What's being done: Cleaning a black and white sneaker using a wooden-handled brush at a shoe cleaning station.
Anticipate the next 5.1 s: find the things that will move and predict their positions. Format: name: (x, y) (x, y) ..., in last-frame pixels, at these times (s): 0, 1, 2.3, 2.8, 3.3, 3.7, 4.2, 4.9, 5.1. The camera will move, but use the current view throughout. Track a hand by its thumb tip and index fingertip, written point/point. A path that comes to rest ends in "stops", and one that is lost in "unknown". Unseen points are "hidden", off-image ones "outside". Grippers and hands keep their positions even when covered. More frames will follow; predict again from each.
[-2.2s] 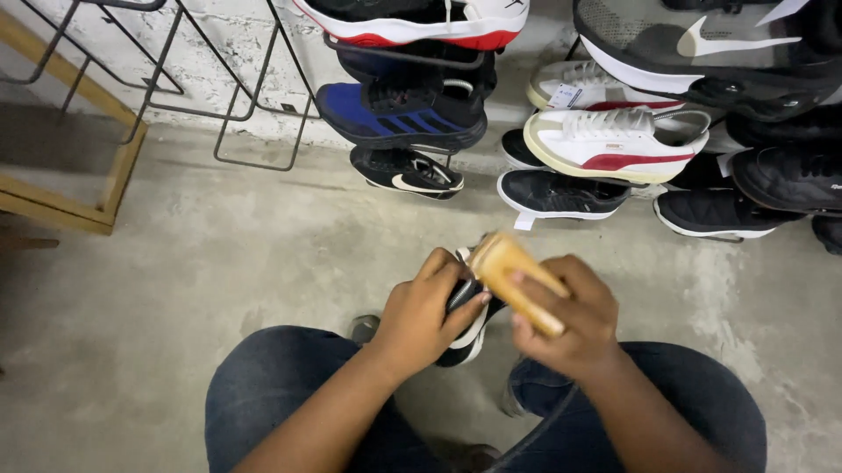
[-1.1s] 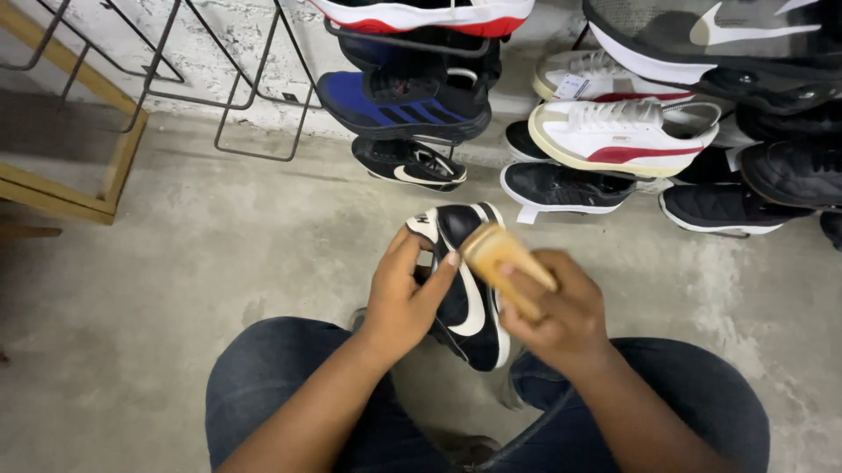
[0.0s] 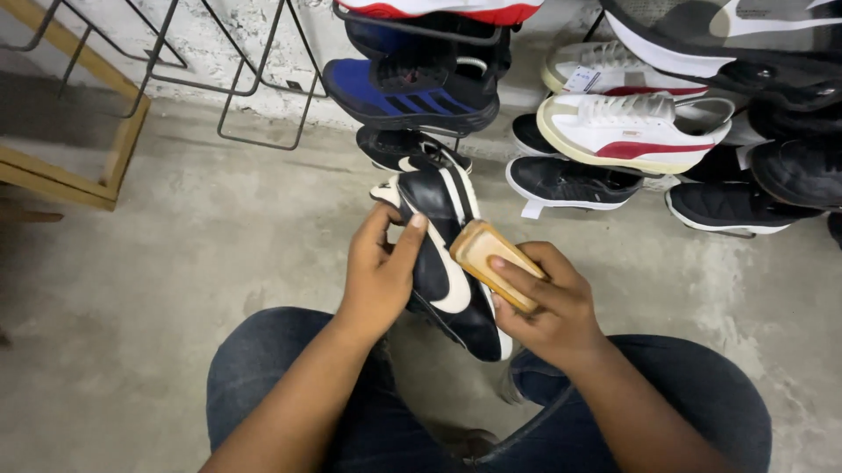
black and white Nike sneaker: (443, 259) (437, 268) (484, 275) (472, 273) (478, 273) (483, 285) (466, 288) (468, 274) (455, 268)
wooden shoe brush with black bristles: (497, 265) (488, 283) (551, 242) (524, 259) (525, 256) (528, 272) (523, 266) (528, 261) (506, 277)
left hand: (410, 217)/(414, 233) (417, 207)/(399, 234) (474, 272)/(481, 261) (455, 250)/(464, 258) (463, 257)/(466, 268) (478, 268)/(478, 272) (443, 254)/(457, 269) (450, 242)/(454, 259) (449, 239)/(448, 254)
right hand: (499, 290)/(490, 261) (498, 325)/(482, 293) (532, 278)/(562, 209) (502, 288)/(541, 234) (520, 284)/(527, 241) (529, 286)/(529, 247) (519, 291)/(527, 244) (528, 282)/(520, 247) (513, 294)/(497, 265)

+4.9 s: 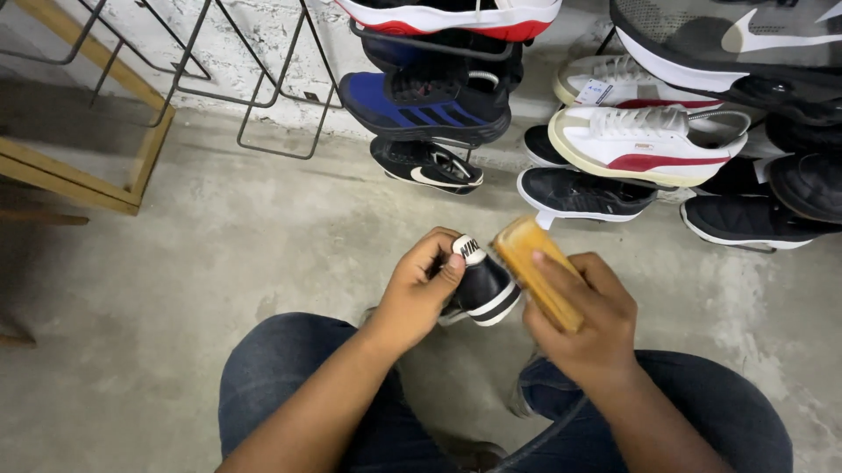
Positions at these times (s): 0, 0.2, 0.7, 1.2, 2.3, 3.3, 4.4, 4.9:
black and white Nike sneaker: (479, 284) (466, 278) (459, 270) (451, 271) (453, 281) (480, 289) (444, 274) (444, 271)
wooden shoe brush with black bristles: (539, 272) (517, 288) (522, 281) (506, 294) (518, 270) (526, 270) (501, 288) (515, 292)
left hand: (461, 252)/(465, 269) (460, 249)/(459, 263) (440, 238)/(440, 257) (426, 235)/(426, 255) (415, 236)/(431, 257) (456, 252)/(453, 279) (424, 232)/(428, 253) (405, 231)/(416, 254)
right hand: (539, 293)/(531, 258) (524, 305)/(507, 276) (525, 297)/(514, 279) (509, 310)/(498, 294) (518, 288)/(521, 244) (522, 293)/(526, 250) (510, 307)/(486, 297) (513, 305)/(518, 260)

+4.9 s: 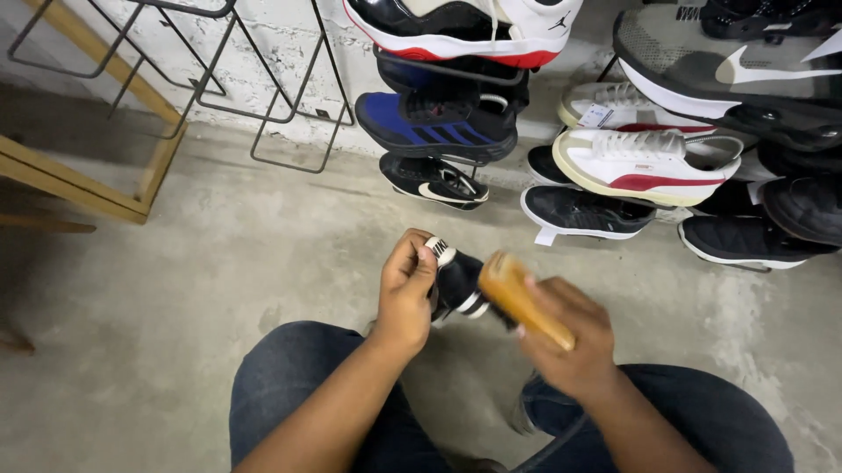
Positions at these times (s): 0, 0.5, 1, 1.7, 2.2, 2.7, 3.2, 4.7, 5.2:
black and white Nike sneaker: (457, 281) (482, 298) (544, 263) (512, 242) (497, 224) (514, 224) (495, 232) (485, 225) (480, 221)
wooden shoe brush with black bristles: (525, 302) (521, 272) (602, 254) (554, 265) (525, 292) (520, 280) (536, 273) (538, 285) (508, 304)
left hand: (421, 241)/(430, 264) (460, 283)/(453, 297) (530, 293)/(518, 286) (468, 262)/(475, 276) (454, 253)/(453, 272) (457, 259)/(454, 277) (446, 252)/(444, 267) (430, 236)/(438, 260) (415, 236)/(427, 255)
right hand: (522, 316)/(528, 271) (534, 275)/(519, 265) (570, 261)/(612, 241) (537, 289)/(572, 242) (526, 305)/(531, 273) (520, 302)/(522, 269) (536, 289)/(538, 258) (524, 299)/(536, 270) (505, 314)/(507, 291)

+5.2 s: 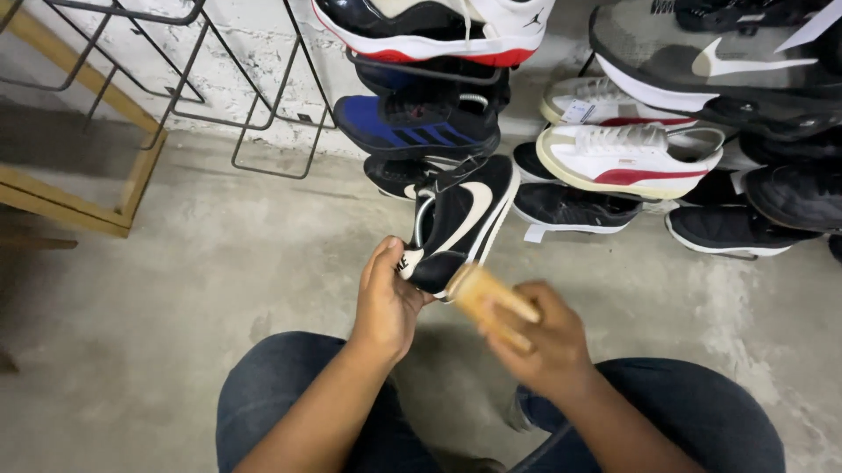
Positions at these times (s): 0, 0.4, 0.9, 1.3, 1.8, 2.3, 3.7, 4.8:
black and white Nike sneaker: (462, 223) (471, 222) (476, 237) (475, 243) (472, 224) (468, 224) (495, 230) (503, 239)
wooden shoe brush with black bristles: (493, 306) (500, 293) (520, 261) (515, 269) (485, 329) (507, 288) (486, 317) (482, 303)
left hand: (397, 241)/(409, 260) (405, 247)/(404, 270) (430, 260)/(423, 278) (432, 271)/(423, 280) (409, 254)/(412, 270) (392, 244)/(402, 262) (421, 273)/(414, 285) (401, 253)/(442, 280)
right hand: (491, 316)/(491, 294) (492, 317)/(502, 289) (503, 284)/(517, 253) (499, 290)/(513, 258) (482, 335)/(490, 311) (492, 311)/(498, 289) (484, 337)/(498, 309) (477, 320)/(482, 296)

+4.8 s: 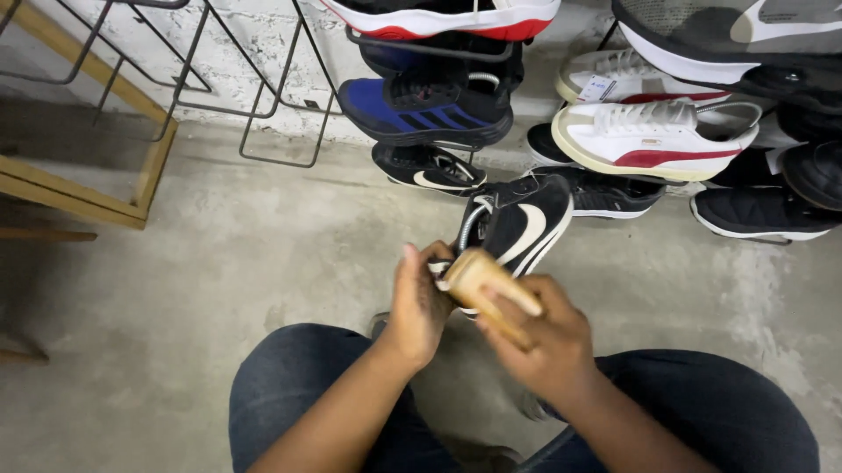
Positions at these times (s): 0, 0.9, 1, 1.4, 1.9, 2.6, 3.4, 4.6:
black and white Nike sneaker: (513, 230) (494, 226) (485, 228) (548, 257) (561, 267) (502, 217) (503, 230) (489, 215)
wooden shoe brush with black bristles: (492, 297) (529, 266) (557, 245) (702, 201) (677, 195) (542, 256) (569, 245) (537, 273)
left hand: (406, 247)/(450, 274) (374, 237)/(424, 267) (380, 236)/(427, 266) (480, 299)/(452, 300) (517, 316)/(512, 286) (489, 293)/(480, 253) (492, 288)/(484, 260) (472, 305)/(465, 246)
right hand: (488, 314)/(491, 290) (518, 288)/(534, 255) (551, 263)/(577, 227) (692, 218)/(729, 188) (654, 221)/(704, 194) (542, 283)/(541, 251) (568, 272)/(564, 241) (533, 288)/(530, 268)

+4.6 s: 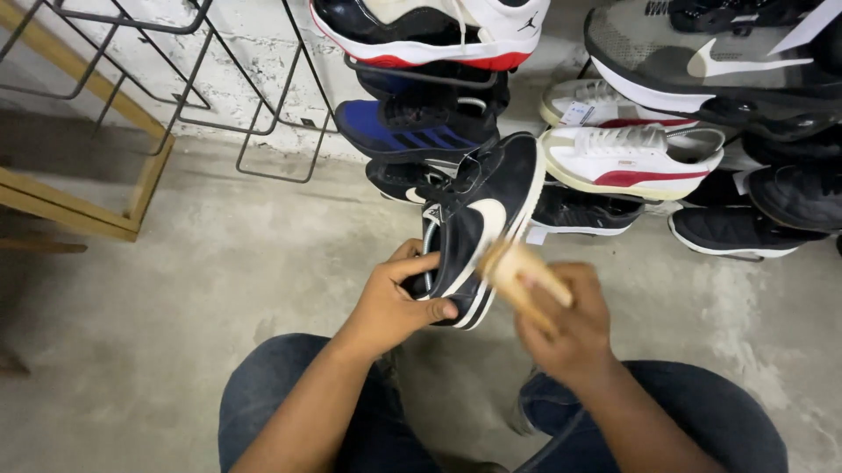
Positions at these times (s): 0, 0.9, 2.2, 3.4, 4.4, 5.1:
black and white Nike sneaker: (480, 229) (493, 233) (490, 240) (529, 279) (475, 262) (466, 263)
wooden shoe brush with black bristles: (525, 284) (511, 299) (547, 263) (664, 225) (556, 273) (556, 247)
left hand: (463, 312)/(458, 258) (452, 319)/(462, 268) (464, 299)/(466, 268) (479, 329)/(492, 301) (455, 265)/(451, 292) (445, 266)/(440, 294)
right hand: (521, 299)/(517, 279) (519, 315)/(511, 302) (538, 281)/(541, 264) (633, 248)/(696, 213) (548, 305)/(567, 267) (541, 280)/(546, 248)

